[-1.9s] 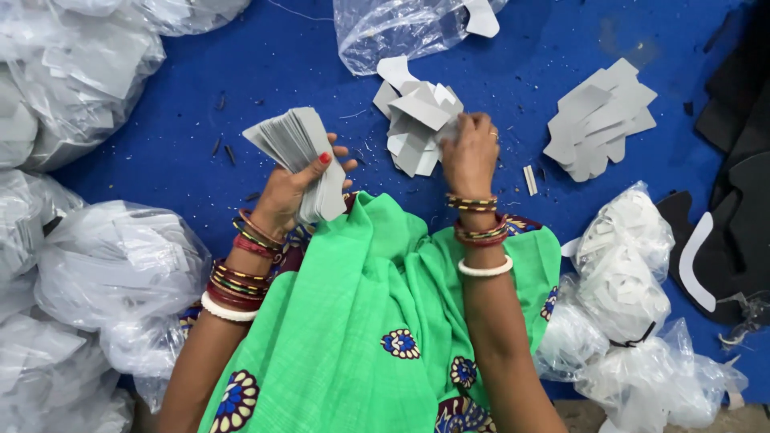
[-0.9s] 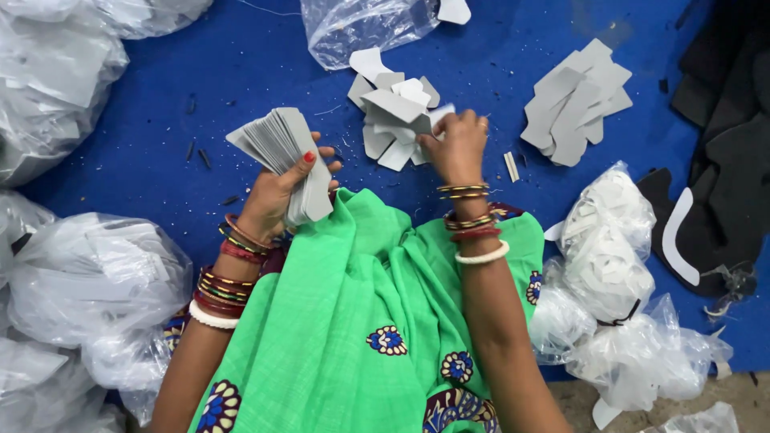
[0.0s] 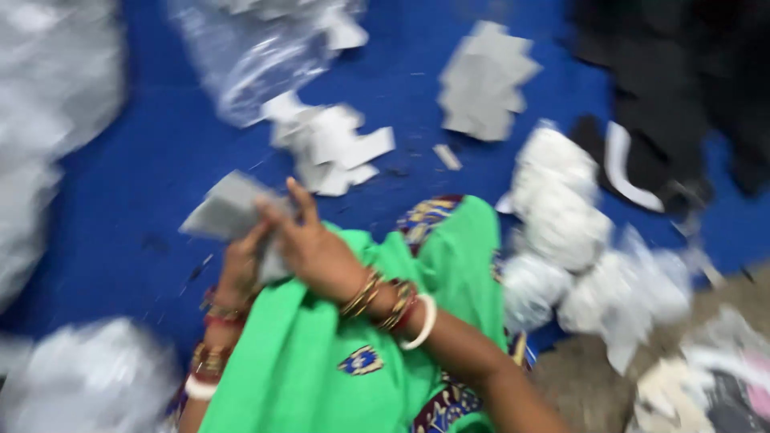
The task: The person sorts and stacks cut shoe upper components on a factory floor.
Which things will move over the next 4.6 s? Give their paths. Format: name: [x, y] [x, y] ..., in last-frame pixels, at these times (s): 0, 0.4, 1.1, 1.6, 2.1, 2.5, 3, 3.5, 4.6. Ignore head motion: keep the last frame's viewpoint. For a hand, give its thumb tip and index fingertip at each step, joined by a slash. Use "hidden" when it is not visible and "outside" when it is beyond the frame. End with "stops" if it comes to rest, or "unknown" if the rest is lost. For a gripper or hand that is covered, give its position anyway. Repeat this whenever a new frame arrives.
fanned stack of grey cut pieces: [241, 216] [266, 213] [328, 205] [289, 205] [528, 284] stops
small bag of white pieces: [553, 166] [553, 166] [553, 166] [553, 166] [553, 166] [512, 253] [522, 199] [703, 282] [703, 282]
black-tied bag of white pieces: [565, 229] [565, 229] [565, 229] [525, 275] [543, 299] [716, 312] stops
loose-topped clear bag of white pieces: [626, 289] [626, 289] [617, 316] [647, 336] [647, 336] [647, 336] [634, 329] [631, 328] [736, 371]
left hand: [263, 220]/[275, 208] [247, 214]/[248, 195] [293, 197]/[290, 180] [257, 218]/[241, 194] [442, 208]/[458, 181] [521, 245]/[514, 238] [497, 153]/[497, 145] [543, 307]/[569, 278] [561, 285]/[577, 272]
right hand: [285, 247]/[264, 201] [541, 215]/[603, 193] [567, 337]/[629, 331] [488, 278]/[510, 259] [502, 265]/[523, 259] [533, 285]/[533, 276] [537, 344]/[551, 320] [622, 314]/[621, 301] [768, 386]/outside

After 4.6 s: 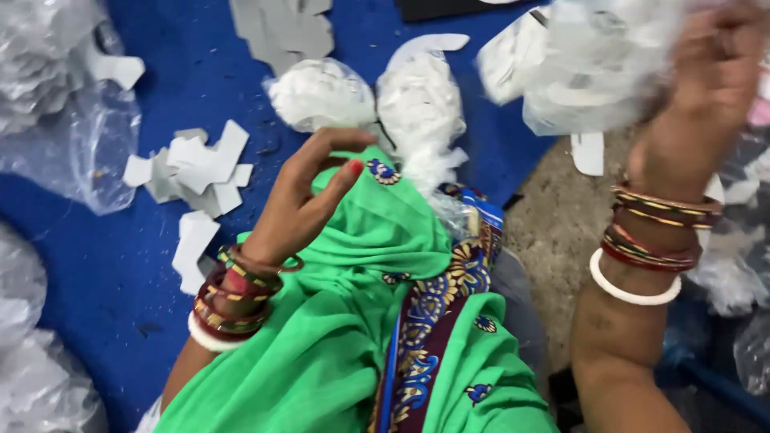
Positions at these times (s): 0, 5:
loose-topped clear bag of white pieces: [596, 66] [460, 67]
left hand: [353, 163]/[362, 134] [147, 272]/[163, 253]
right hand: [656, 41]/[662, 30] [500, 194]/[523, 185]

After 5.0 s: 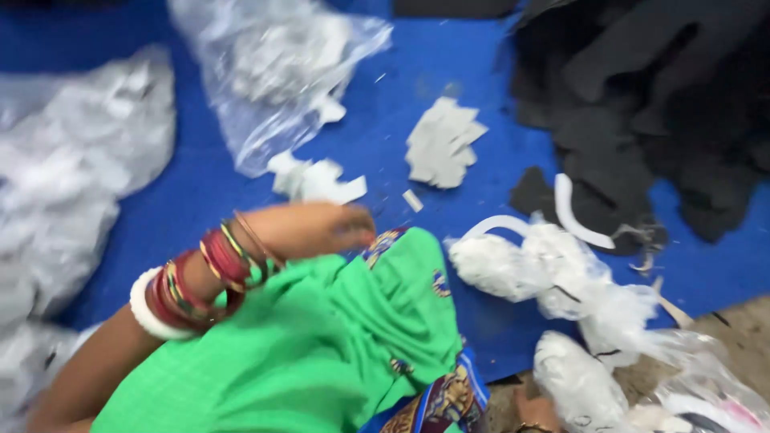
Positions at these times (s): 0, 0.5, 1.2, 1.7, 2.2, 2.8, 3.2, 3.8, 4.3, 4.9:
fanned stack of grey cut pieces: hidden [284, 219] [276, 211] [256, 213] [211, 219] [222, 227] [219, 224] [254, 220] [216, 222] [217, 219]
small rounded bag of white pieces: [580, 385] [524, 334] [524, 334] [524, 334] [524, 334] [524, 334] [524, 334] [524, 334] [524, 334] hidden
pale angled cut piece: [345, 191] [345, 191] [345, 191] [345, 191] [345, 191] [345, 191] [345, 191] [296, 194] [222, 200] hidden
light grey cut piece: hidden hidden hidden hidden [322, 169] [430, 118] [450, 118] hidden hidden hidden
left hand: [366, 245]/[367, 236] [287, 244]/[272, 208] [285, 217]/[271, 204] [260, 214]/[276, 189] [242, 217]/[245, 197] [238, 222]/[247, 204] [238, 216]/[246, 202] [270, 215]/[285, 199] [243, 221]/[251, 204] [235, 218]/[250, 201]
right hand: [523, 383]/[542, 393] [364, 207]/[365, 208] [323, 210]/[319, 202] [285, 232]/[276, 240] [313, 187]/[316, 171] [446, 142]/[441, 134] [365, 180]/[367, 162] [315, 209]/[309, 203] [320, 208]/[319, 179] [414, 144]/[392, 121]

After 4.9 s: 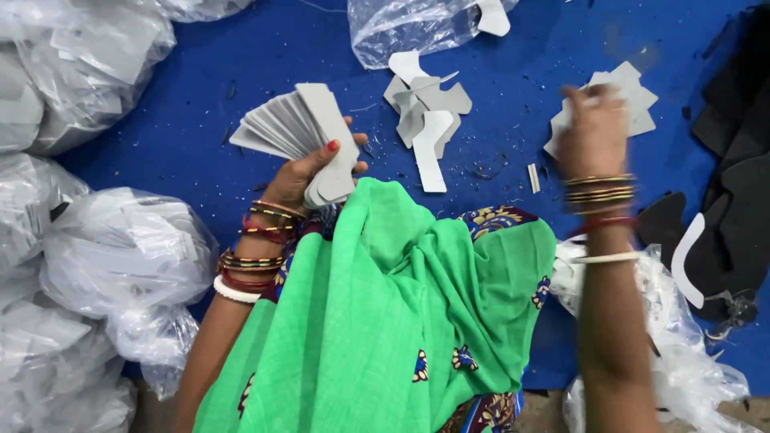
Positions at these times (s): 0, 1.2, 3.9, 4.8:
fanned stack of grey cut pieces: [307, 135] [354, 149] [331, 140] [357, 131]
grey angled cut piece: [430, 147] [384, 181] [402, 144] [432, 140]
left hand: [330, 144]/[348, 127] [386, 166]/[395, 174] [352, 153]/[367, 148] [374, 150]/[389, 143]
right hand: [558, 137]/[550, 99] [397, 188]/[403, 173] [404, 170]/[403, 141] [440, 172]/[446, 138]

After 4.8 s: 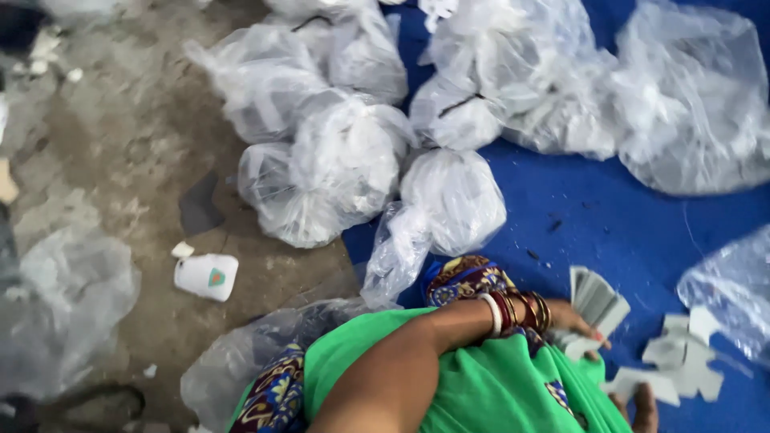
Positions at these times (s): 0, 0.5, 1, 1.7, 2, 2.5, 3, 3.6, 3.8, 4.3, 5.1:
fanned stack of grey cut pieces: [594, 310] [565, 317] [604, 289] [608, 291] [604, 290] [611, 297] [609, 304] [594, 290] [585, 291] [592, 295] [572, 273]
grey angled cut piece: [641, 385] outside outside hidden hidden hidden hidden hidden hidden hidden hidden
grey angled cut piece: hidden [695, 402] [695, 402] [674, 393] outside hidden hidden hidden hidden hidden hidden
grey angled cut piece: hidden hidden hidden hidden [735, 403] [737, 395] [756, 383] [679, 319] hidden hidden hidden
grey angled cut piece: hidden hidden hidden hidden hidden [708, 351] [708, 351] [708, 358] [695, 367] [597, 297] hidden
grey angled cut piece: hidden hidden hidden hidden hidden hidden hidden [716, 367] [716, 367] [716, 367] [730, 400]
left hand: [594, 336]/[605, 344] [581, 342]/[593, 353] [624, 311]/[633, 298] [631, 320]/[640, 306] [630, 318]/[637, 304] [632, 326]/[641, 313] [635, 333]/[645, 321] [613, 324]/[628, 302] [608, 318]/[619, 305] [615, 327]/[623, 319] [591, 307]/[599, 292]
right hand: [618, 411]/[653, 398] outside outside [677, 412]/[690, 413] outside [701, 388]/[705, 368] [700, 388]/[709, 373] [683, 354]/[718, 365] [702, 377]/[724, 367] [615, 341]/[639, 320] [705, 425]/[710, 422]

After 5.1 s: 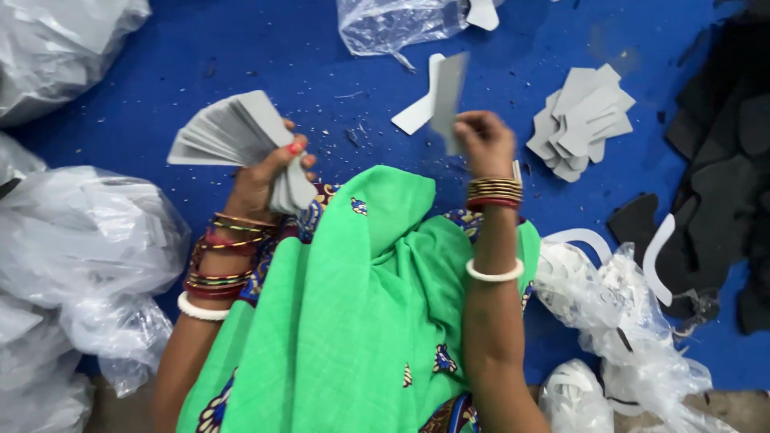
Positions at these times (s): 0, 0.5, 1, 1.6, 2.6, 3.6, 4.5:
fanned stack of grey cut pieces: [247, 142] [255, 149] [269, 154] [247, 146] [210, 153] [214, 140] [211, 138]
open clear bag of grey pieces: [403, 22] [403, 22] [403, 22] [403, 22] outside outside outside
grey angled cut piece: [449, 99] [577, 132] [577, 132] [577, 132] [577, 132] hidden hidden
white angled cut piece: [421, 106] [421, 106] [355, 84] [276, 143] hidden hidden hidden
handful of grey cut pieces: hidden hidden hidden hidden outside outside [411, 83]
left hand: [294, 153]/[291, 128] [298, 154]/[293, 131] [302, 148]/[311, 131] [289, 152]/[308, 135] [249, 150]/[259, 129] [252, 142]/[261, 118] [250, 135]/[256, 107]
right hand: [460, 128]/[462, 121] [476, 96]/[493, 72] [377, 141]/[372, 127] [307, 189]/[301, 173] outside outside [404, 150]/[431, 124]

